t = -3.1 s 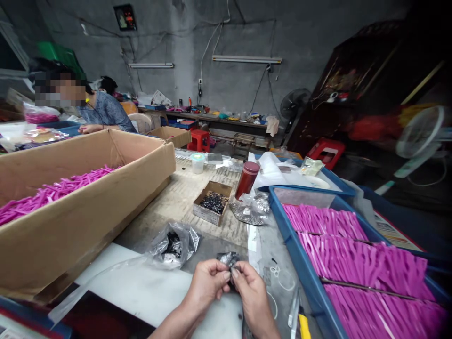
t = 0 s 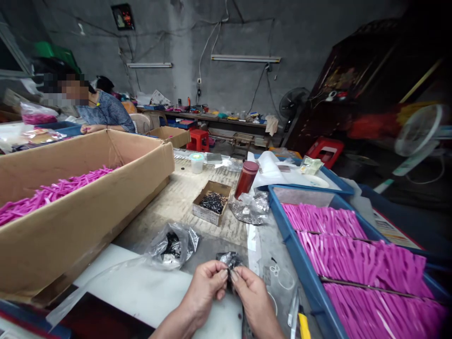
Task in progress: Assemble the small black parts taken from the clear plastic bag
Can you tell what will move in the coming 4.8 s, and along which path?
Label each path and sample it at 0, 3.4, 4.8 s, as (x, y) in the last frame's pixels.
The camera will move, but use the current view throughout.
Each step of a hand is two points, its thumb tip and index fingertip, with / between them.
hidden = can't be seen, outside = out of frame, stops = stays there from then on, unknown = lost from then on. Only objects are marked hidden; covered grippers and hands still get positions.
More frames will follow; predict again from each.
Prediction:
left hand: (230, 270)/(228, 277) (168, 254)/(178, 255) unknown

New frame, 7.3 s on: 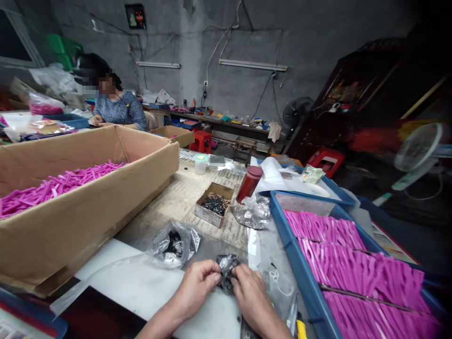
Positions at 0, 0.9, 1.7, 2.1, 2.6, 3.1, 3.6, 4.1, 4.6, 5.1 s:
small black part: (220, 274) (231, 275) (233, 276) (233, 277) (234, 278) stops
left hand: (219, 277)/(221, 284) (232, 272)/(231, 276) (233, 272)/(230, 278) (234, 274)/(231, 279) (234, 274)/(232, 280) (234, 275)/(232, 282) (234, 275)/(233, 283) (236, 276)/(233, 283) (235, 278)/(234, 284) (237, 283)/(234, 292)
right hand: (238, 279)/(231, 283) (236, 282)/(231, 287) (238, 280)/(234, 285) (238, 281)/(235, 288) (238, 281)/(235, 288) (238, 283)/(235, 290) stops

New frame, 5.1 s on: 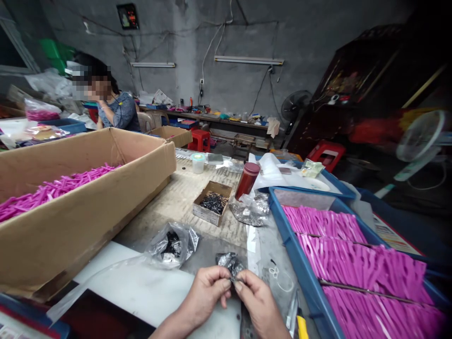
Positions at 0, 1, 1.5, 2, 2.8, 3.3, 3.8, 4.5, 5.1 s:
small black part: (232, 280) (212, 229) hidden hidden hidden hidden hidden hidden hidden
small black part: hidden hidden hidden hidden hidden (195, 247) (211, 259) (223, 272) (230, 277)
left hand: (234, 282)/(231, 291) (214, 229)/(213, 235) (185, 226)/(189, 231) (178, 245)/(182, 246) (173, 242)/(178, 248) (191, 251)/(196, 260) (214, 262)/(212, 262) (226, 276)/(226, 279) (232, 284)/(232, 283)
right hand: (235, 280)/(234, 291) (237, 277)/(233, 283) (244, 283)/(241, 291) (235, 284)/(232, 289) (240, 277)/(239, 284) (235, 273)/(229, 278) (236, 275)/(227, 277) (237, 277)/(230, 276) (238, 280)/(229, 280)

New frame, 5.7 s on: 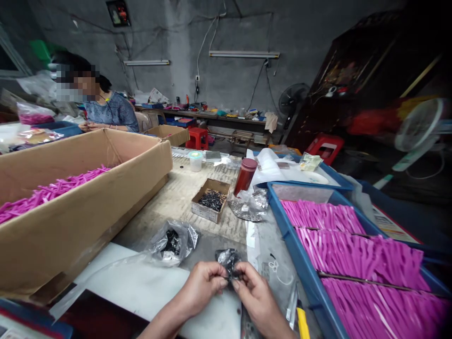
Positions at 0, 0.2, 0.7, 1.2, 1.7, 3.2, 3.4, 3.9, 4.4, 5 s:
left hand: (225, 284)/(228, 287) (223, 285)/(228, 288) (225, 285)/(230, 290) (226, 288)/(232, 293) (224, 286)/(232, 294) (170, 241)/(173, 248) (172, 243)/(178, 246) (173, 242)/(176, 248) (170, 243)/(180, 245) (195, 255)/(203, 249)
right hand: (235, 281)/(230, 277) (234, 282)/(231, 278) (236, 285)/(231, 279) (235, 286)/(231, 283) (233, 286)/(233, 279) (237, 277)/(234, 274) (235, 277)/(232, 274) (237, 271)/(232, 270) stops

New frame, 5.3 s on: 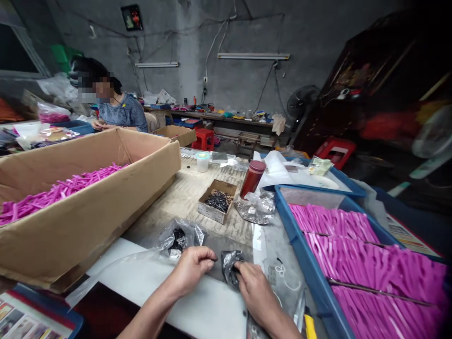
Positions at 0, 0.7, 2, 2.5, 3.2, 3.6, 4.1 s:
small black part: (215, 259) (230, 272) (239, 277) stops
left hand: (211, 265)/(217, 266) (228, 276)/(232, 281) (232, 279)/(238, 284) stops
right hand: (243, 275)/(231, 269) (244, 269)/(242, 275) (243, 276)/(239, 280) stops

